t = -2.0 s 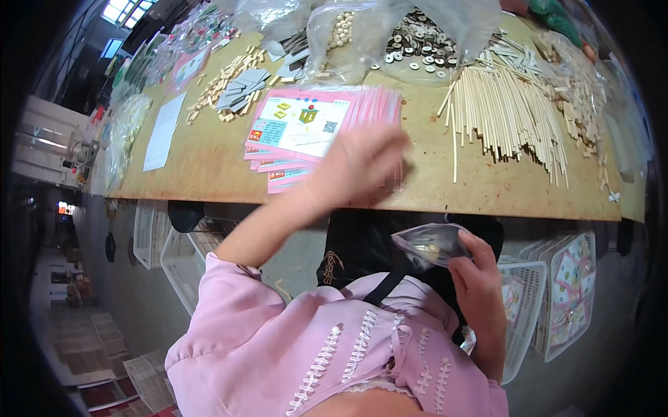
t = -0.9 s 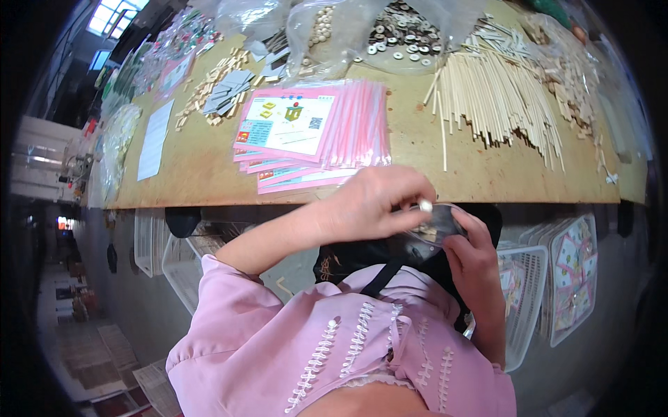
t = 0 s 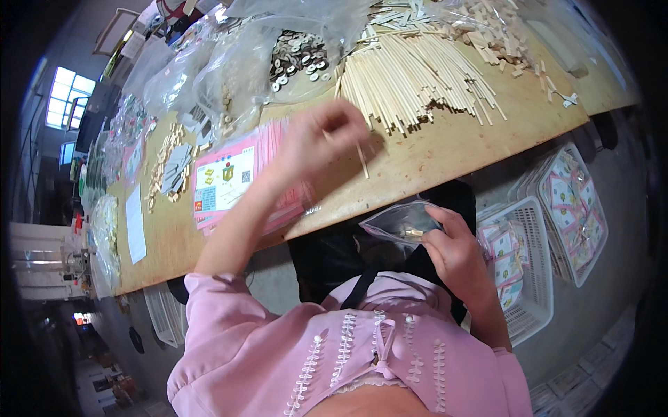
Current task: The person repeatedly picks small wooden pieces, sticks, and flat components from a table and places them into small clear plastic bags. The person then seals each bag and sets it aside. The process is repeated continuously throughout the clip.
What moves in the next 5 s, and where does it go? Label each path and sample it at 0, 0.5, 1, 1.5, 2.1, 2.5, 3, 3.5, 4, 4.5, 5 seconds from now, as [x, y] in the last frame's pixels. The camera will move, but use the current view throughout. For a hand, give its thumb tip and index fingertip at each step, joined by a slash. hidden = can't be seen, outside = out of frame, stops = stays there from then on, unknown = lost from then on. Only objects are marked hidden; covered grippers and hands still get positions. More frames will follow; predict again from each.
pink zip bag with printed card: [403, 224] [408, 229] [408, 233] [385, 226] [394, 237] [422, 221] [448, 212] [466, 203] [460, 210] stops
few thin wooden sticks: hidden [339, 88] [320, 106] [344, 173] [310, 207] hidden hidden hidden hidden hidden hidden
left hand: [363, 132]/[361, 132] [342, 86]/[325, 89] [330, 87]/[317, 89] [354, 181]/[354, 170] [290, 229]/[284, 229] [346, 84]/[344, 78] [380, 25]/[367, 18] [437, 76]/[437, 77] [470, 69]/[486, 62] [473, 62]/[477, 54] [497, 71]/[481, 58]
right hand: [427, 242]/[429, 236] [431, 248]/[434, 243] [432, 250]/[434, 244] [416, 245]/[415, 241] [420, 255]/[421, 250] [446, 244]/[446, 236] [468, 237]/[469, 230] [482, 231]/[485, 225] [474, 239]/[478, 232] stops

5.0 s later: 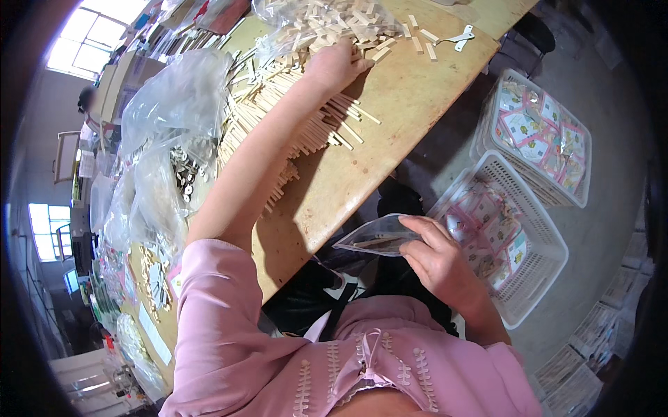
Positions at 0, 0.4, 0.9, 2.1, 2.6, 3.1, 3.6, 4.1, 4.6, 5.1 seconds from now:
pink zip bag with printed card: [378, 237] [371, 237] [338, 268] [367, 259] [471, 225] hidden hidden hidden hidden hidden
pink zip bag with printed card: [186, 293] [186, 293] [186, 293] [186, 293] [191, 289] [229, 303] [306, 296] [321, 284] [316, 303] [338, 287]
flat wooden blocks: [357, 56] [366, 176] hidden hidden hidden hidden hidden hidden hidden hidden
left hand: [368, 60]/[348, 55] [364, 194]/[354, 179] [310, 289]/[305, 266] [286, 307]/[279, 311] [220, 293]/[221, 297] [285, 326]/[278, 329] [352, 305]/[349, 301] [311, 277]/[314, 270] [292, 315]/[290, 309] [161, 307]/[150, 312]
right hand: [407, 255]/[407, 248] [407, 256]/[406, 250] [378, 282]/[370, 281] [416, 232]/[410, 229] [501, 215]/[498, 207] [284, 300]/[290, 302] [348, 291]/[353, 294] [347, 292]/[346, 284] [355, 280]/[350, 279] [377, 263]/[373, 259]

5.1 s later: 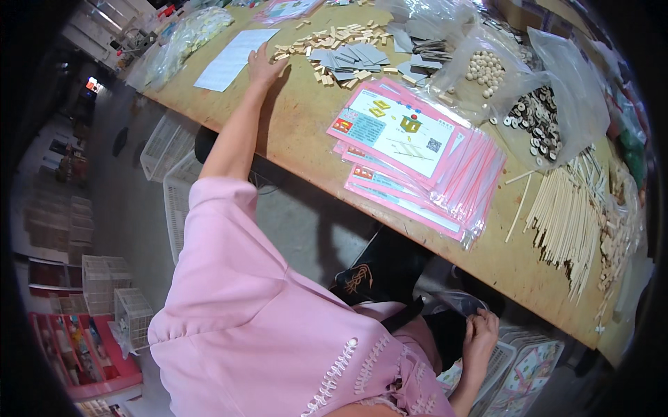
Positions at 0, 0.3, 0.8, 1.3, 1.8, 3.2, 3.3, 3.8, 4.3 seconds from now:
pink zip bag with printed card: [453, 304] [449, 298] [447, 289] [447, 294] [444, 298] [459, 301] [458, 302] [453, 296] [463, 299]
small wooden blocks: [284, 52] [291, 50] [280, 109] [280, 106] [272, 106] hidden hidden hidden hidden
grey square panel: hidden hidden hidden hidden hidden hidden [374, 59] [369, 61] [446, 138]
left hand: [281, 57]/[264, 43] [282, 45]/[285, 42] [256, 97]/[260, 83] [290, 112]/[280, 100] [276, 98]/[263, 92] [395, 99]/[401, 94] [363, 62]/[373, 53] [367, 55]/[382, 50] [442, 146]/[445, 137]
right hand: [471, 322]/[472, 318] [465, 315]/[468, 311] [469, 306]/[470, 303] [468, 315]/[470, 312] [463, 315]/[466, 312] [466, 318]/[469, 316] [464, 322]/[467, 320] [462, 322]/[465, 321] [466, 320]/[470, 316]

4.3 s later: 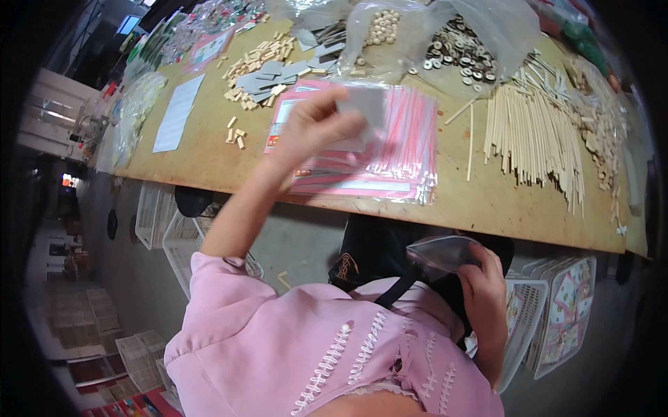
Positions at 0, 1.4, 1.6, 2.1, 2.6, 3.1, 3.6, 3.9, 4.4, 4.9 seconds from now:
pink zip bag with printed card: [443, 254] [455, 239] [459, 250] [462, 253] [458, 255] [462, 245] [461, 251] [466, 253] [468, 258] [486, 246]
small white disc wheels: hidden hidden hidden [461, 63] [460, 64] [492, 211] hidden hidden hidden hidden
few thin wooden sticks: hidden hidden hidden hidden hidden hidden [464, 98] [460, 127] [442, 120] [499, 208]
left hand: [358, 118]/[360, 108] [476, 172]/[477, 159] [460, 66]/[457, 58] [459, 69]/[454, 60] [464, 70]/[452, 60] [488, 202]/[486, 197] [451, 105]/[439, 100] [467, 138]/[443, 126] [451, 118]/[450, 103] [498, 221]/[504, 215]
right hand: [464, 274]/[466, 269] [473, 267]/[477, 264] [473, 278]/[477, 275] [474, 280]/[479, 276] [471, 282]/[476, 279] [478, 271]/[481, 270] [474, 278]/[477, 274] [478, 278]/[481, 275] [479, 283]/[483, 279] [490, 275]/[494, 268]

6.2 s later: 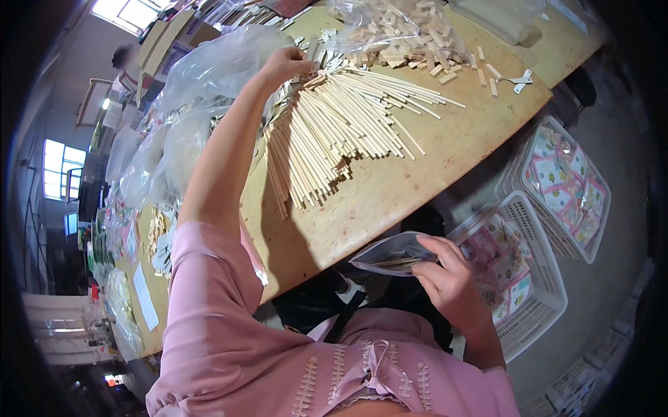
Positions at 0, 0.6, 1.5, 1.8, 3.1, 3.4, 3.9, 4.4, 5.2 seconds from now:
pink zip bag with printed card: [392, 255] [421, 232] [419, 239] [419, 240] [329, 301] [316, 303] [367, 296] [544, 226] hidden
pink zip bag with printed card: [197, 260] [197, 260] [197, 260] [197, 260] [197, 260] [197, 260] [197, 260] [197, 260] [296, 276]
white flat strip: [312, 60] [419, 227] hidden hidden hidden hidden hidden hidden hidden
flat wooden blocks: hidden hidden [389, 53] [441, 71] hidden hidden hidden hidden hidden
left hand: [316, 63]/[310, 64] [432, 241]/[435, 216] [384, 46]/[393, 51] [446, 79]/[439, 73] [281, 296]/[309, 299] [279, 297]/[293, 291] [351, 302]/[345, 301] [235, 260]/[226, 263] [328, 327]/[316, 328]
right hand: [421, 275]/[419, 267] [432, 263]/[431, 254] [441, 265]/[442, 257] [442, 264]/[444, 260] [384, 298]/[378, 287] [361, 292]/[357, 284] [383, 282]/[380, 278] [569, 235]/[570, 227] [337, 310]/[336, 312]

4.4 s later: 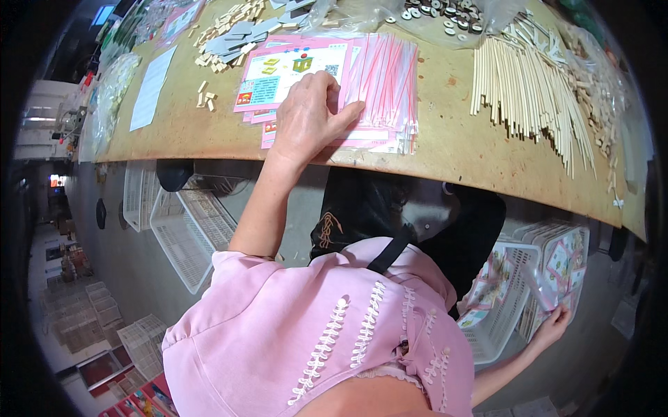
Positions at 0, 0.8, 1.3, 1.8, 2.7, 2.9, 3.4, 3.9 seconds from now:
pink zip bag with printed card: [292, 73] [392, 166] [465, 213] [466, 223] [436, 221] [425, 223] [419, 217] [420, 219]
left hand: [351, 101]/[331, 97] [405, 242]/[396, 236] [442, 241]/[435, 244] [437, 231]/[434, 231] [416, 209]/[420, 206] [406, 209]/[402, 205] [226, 102]/[204, 89] [216, 105]/[205, 98]
right hand: [556, 308]/[560, 304] [434, 230]/[429, 231] [448, 236]/[445, 240] [448, 228]/[443, 232] [442, 242]/[450, 225] [448, 233]/[446, 225] [447, 234]/[449, 230] [448, 236]/[448, 232]

